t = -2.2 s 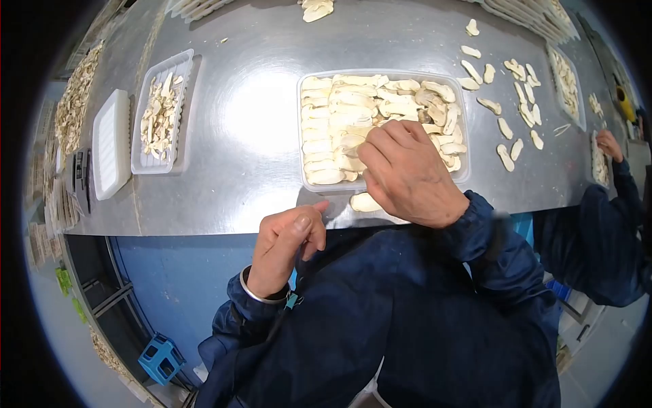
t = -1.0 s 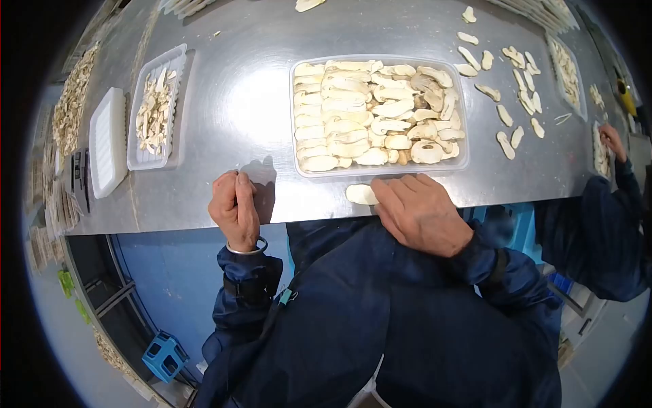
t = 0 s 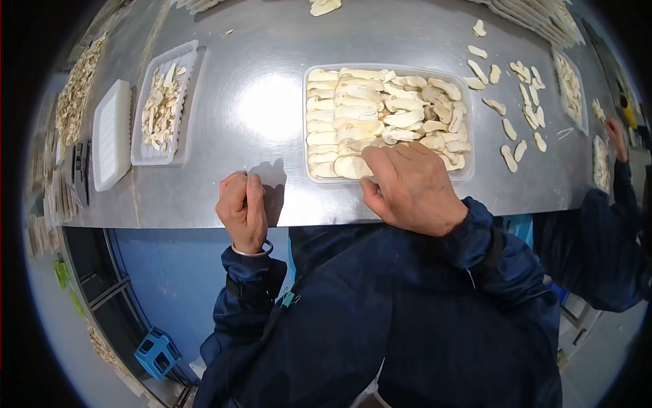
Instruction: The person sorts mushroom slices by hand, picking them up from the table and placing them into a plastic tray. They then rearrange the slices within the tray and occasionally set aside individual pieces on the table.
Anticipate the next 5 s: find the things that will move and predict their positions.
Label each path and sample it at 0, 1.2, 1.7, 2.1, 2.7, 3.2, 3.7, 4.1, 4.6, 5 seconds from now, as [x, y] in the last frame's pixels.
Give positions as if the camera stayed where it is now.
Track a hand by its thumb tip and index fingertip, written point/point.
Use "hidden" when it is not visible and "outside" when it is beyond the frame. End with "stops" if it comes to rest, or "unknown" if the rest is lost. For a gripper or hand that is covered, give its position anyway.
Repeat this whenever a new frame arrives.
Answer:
pale narrow mushroom slice: [521, 151] [522, 149] [517, 143] [404, 78] [387, 75] stops
wide-capped mushroom slice: [475, 83] [475, 83] [475, 83] [475, 83] [475, 83] [475, 83] [475, 83] [480, 94] [477, 93] [439, 84]
right hand: [371, 179]/[378, 168] [516, 172]/[524, 164] [520, 151]/[528, 144] [427, 82]/[429, 72] [411, 81]/[412, 69] [527, 83]/[528, 78] [485, 87]/[488, 80] [490, 105]/[496, 94] [489, 107]/[491, 97] [456, 97]/[464, 87]

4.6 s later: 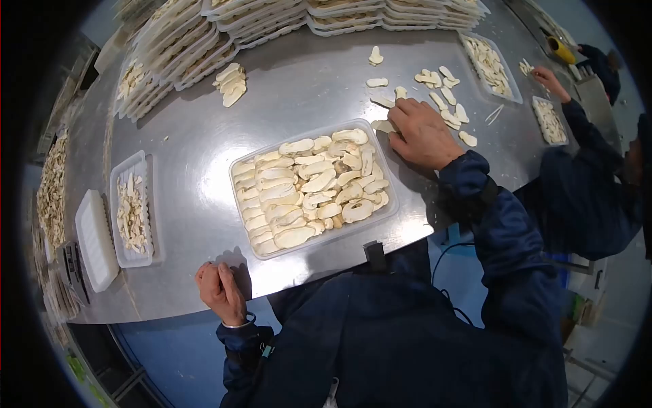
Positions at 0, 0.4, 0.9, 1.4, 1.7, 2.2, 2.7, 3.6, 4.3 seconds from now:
wide-capped mushroom slice: [384, 125] [334, 142] [294, 154] stops
short thick mushroom slice: [400, 93] [400, 93] [400, 93] [400, 93] [400, 93] [400, 93] [400, 93] [408, 98] [415, 104]
right hand: [397, 134]/[397, 124] [349, 149]/[352, 137] [311, 160]/[310, 150] [325, 140]/[322, 125] [462, 126]/[464, 120] [455, 142]/[457, 134] [439, 106]/[433, 95] [419, 104]/[421, 98] [418, 113]/[425, 104]

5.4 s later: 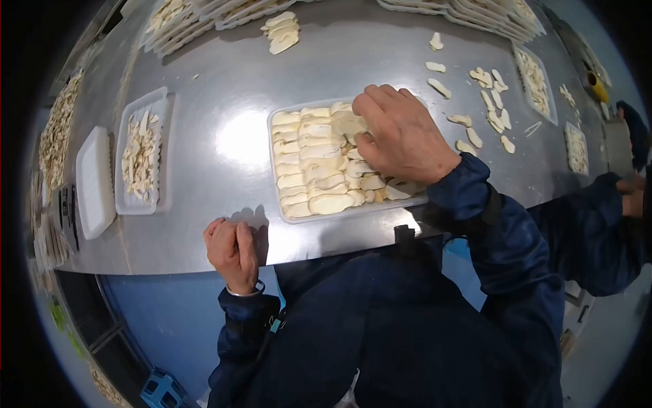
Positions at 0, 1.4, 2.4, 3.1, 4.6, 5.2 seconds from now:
long slender mushroom slice: [439, 88] [425, 96] [348, 137] stops
long cream mushroom slice: [487, 101] [487, 101] [487, 101] [487, 101] [467, 107] [403, 133]
right hand: [369, 129]/[368, 115] [436, 107]/[442, 97] [367, 142]/[368, 130] [524, 88]/[520, 88] [477, 112]/[481, 104] [420, 143]/[425, 130]

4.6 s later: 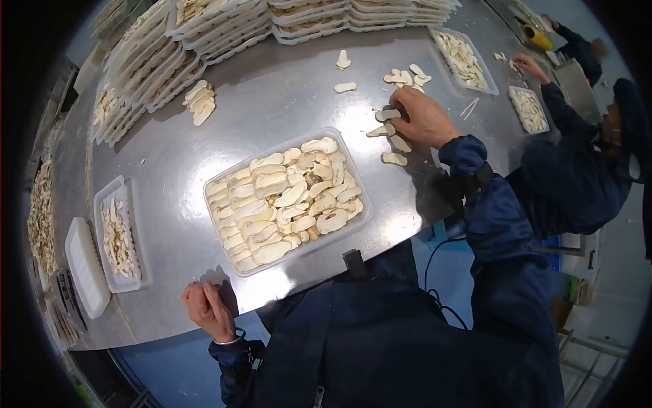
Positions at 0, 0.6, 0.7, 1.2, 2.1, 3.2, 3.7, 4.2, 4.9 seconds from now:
long cream mushroom slice: [388, 114] [314, 171] [286, 192] [275, 195] stops
thin curved mushroom slice: [419, 71] [419, 71] [419, 71] [419, 71] [419, 71] [419, 71] [419, 71] [419, 71] [424, 91]
right hand: [397, 116]/[399, 107] [328, 178]/[324, 166] [303, 198]/[297, 187] [287, 201]/[284, 191] [417, 158]/[417, 150] [401, 168]/[403, 155] [436, 138]/[427, 123] [456, 118]/[452, 110] [430, 96]/[434, 91]

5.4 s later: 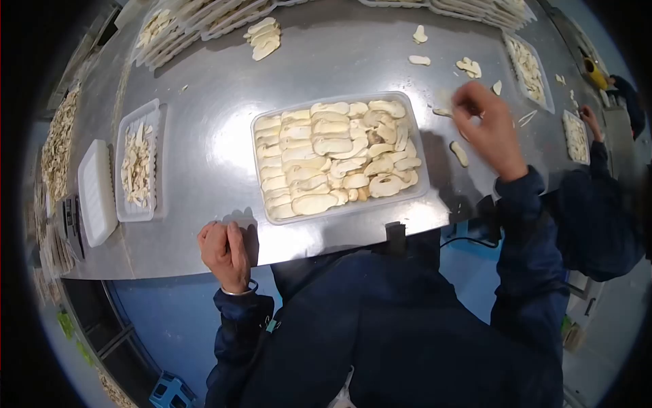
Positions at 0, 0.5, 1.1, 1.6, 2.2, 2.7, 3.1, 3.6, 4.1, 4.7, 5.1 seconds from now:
thin curved mushroom slice: [461, 107] [331, 154] stops
broad white mushroom slice: hidden [506, 120] [506, 120] [507, 118] [436, 133] [336, 172] stops
brown-edged mushroom slice: [485, 113] [485, 113] [485, 113] [485, 113] [485, 113] [485, 113] [485, 113] [485, 113] [483, 116] [484, 115] [453, 137]
right hand: [453, 112]/[460, 105] [351, 161]/[349, 152] [415, 128]/[414, 114] [512, 129]/[514, 117] [447, 148]/[454, 127] [348, 184]/[344, 164] [353, 179]/[348, 157] [515, 143]/[517, 134] [498, 116]/[499, 117] [492, 121]/[496, 117] [456, 146]/[462, 134]

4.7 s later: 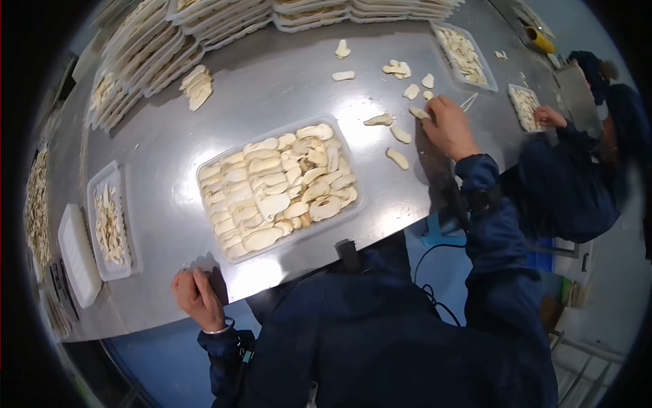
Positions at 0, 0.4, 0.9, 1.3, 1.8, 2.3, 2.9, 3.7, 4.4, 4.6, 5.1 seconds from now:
brown-edged mushroom slice: [419, 113] [380, 146] [279, 216] stops
knob-ended mushroom slice: [342, 49] [342, 49] [342, 49] [342, 49] [342, 49] [342, 49] [372, 73] [377, 89] [375, 90] [376, 94] [283, 233]
right hand: [427, 117]/[431, 111] [384, 154]/[387, 141] [295, 222]/[292, 212] [314, 197]/[311, 183] [428, 71]/[417, 56] [400, 60]/[385, 50] [379, 74]/[379, 66] [389, 85]/[393, 80] [387, 94]/[391, 88] [384, 97]/[391, 91] [303, 235]/[298, 220]

